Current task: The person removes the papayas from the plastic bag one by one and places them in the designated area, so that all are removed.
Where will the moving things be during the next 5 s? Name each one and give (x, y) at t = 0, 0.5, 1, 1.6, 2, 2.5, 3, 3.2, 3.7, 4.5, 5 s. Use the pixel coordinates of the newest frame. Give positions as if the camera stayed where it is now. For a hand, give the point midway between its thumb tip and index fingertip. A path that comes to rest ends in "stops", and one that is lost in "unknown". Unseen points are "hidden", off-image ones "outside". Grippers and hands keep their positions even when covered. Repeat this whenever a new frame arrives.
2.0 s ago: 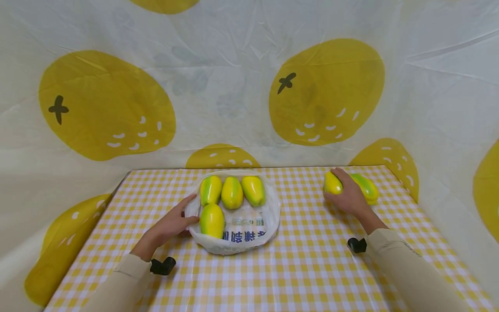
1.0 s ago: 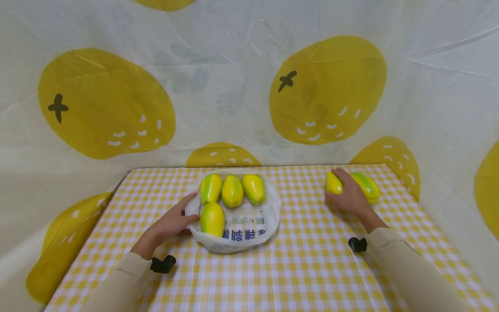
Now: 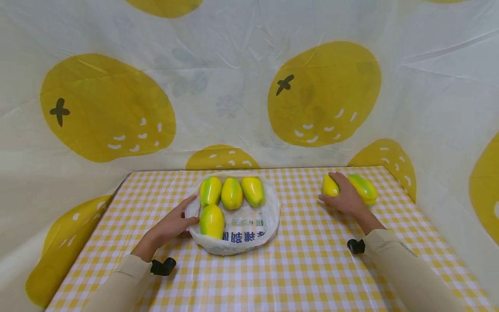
right hand: (331, 185) (330, 181) (328, 176) (309, 179) (298, 184) (286, 192) (276, 197) (273, 199) (264, 204) (250, 211) (237, 217)

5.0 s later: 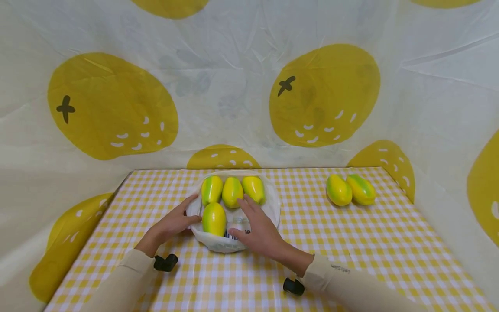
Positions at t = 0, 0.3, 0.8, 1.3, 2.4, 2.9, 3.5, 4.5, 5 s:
yellow-green papaya: (214, 219) (214, 219) (214, 219) (215, 219) (222, 216) (230, 213) (244, 206) (265, 193) (274, 188)
right hand: (238, 215) (230, 219) (221, 219) (214, 216) (219, 216) (228, 212) (242, 205) (264, 191) (273, 187)

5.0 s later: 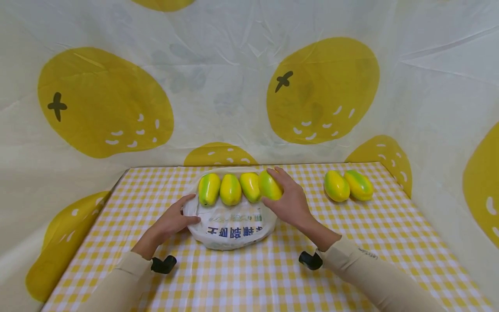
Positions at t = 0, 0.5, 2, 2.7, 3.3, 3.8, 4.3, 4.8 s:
yellow-green papaya: (271, 185) (278, 182) (293, 178) (300, 177) (302, 176) (304, 177) stops
right hand: (270, 184) (278, 180) (295, 176) (301, 175) (305, 174) (307, 174) stops

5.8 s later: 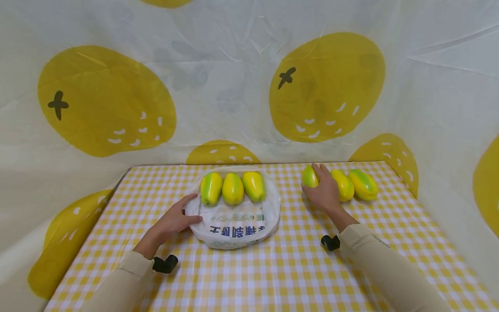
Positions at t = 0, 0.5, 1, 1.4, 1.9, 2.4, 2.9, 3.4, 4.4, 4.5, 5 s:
right hand: (314, 174) (316, 174) (315, 175) (314, 176) (311, 177) (305, 176) (294, 178) (286, 181) (270, 184) (267, 185) (256, 188)

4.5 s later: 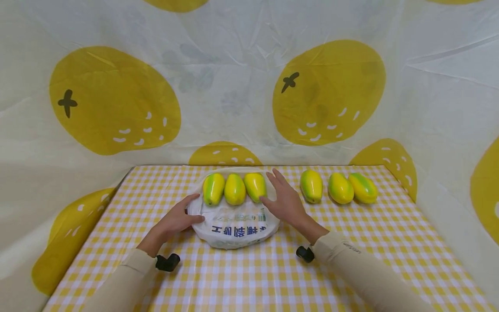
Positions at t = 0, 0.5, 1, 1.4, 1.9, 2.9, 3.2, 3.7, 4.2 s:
yellow-green papaya: (256, 187) (256, 187) (254, 186) (254, 185) (254, 188) (254, 187) (254, 186) (260, 185) (270, 187)
right hand: (269, 185) (258, 188) (255, 186) (256, 185) (257, 188) (254, 185) (256, 185) (261, 184) (271, 187)

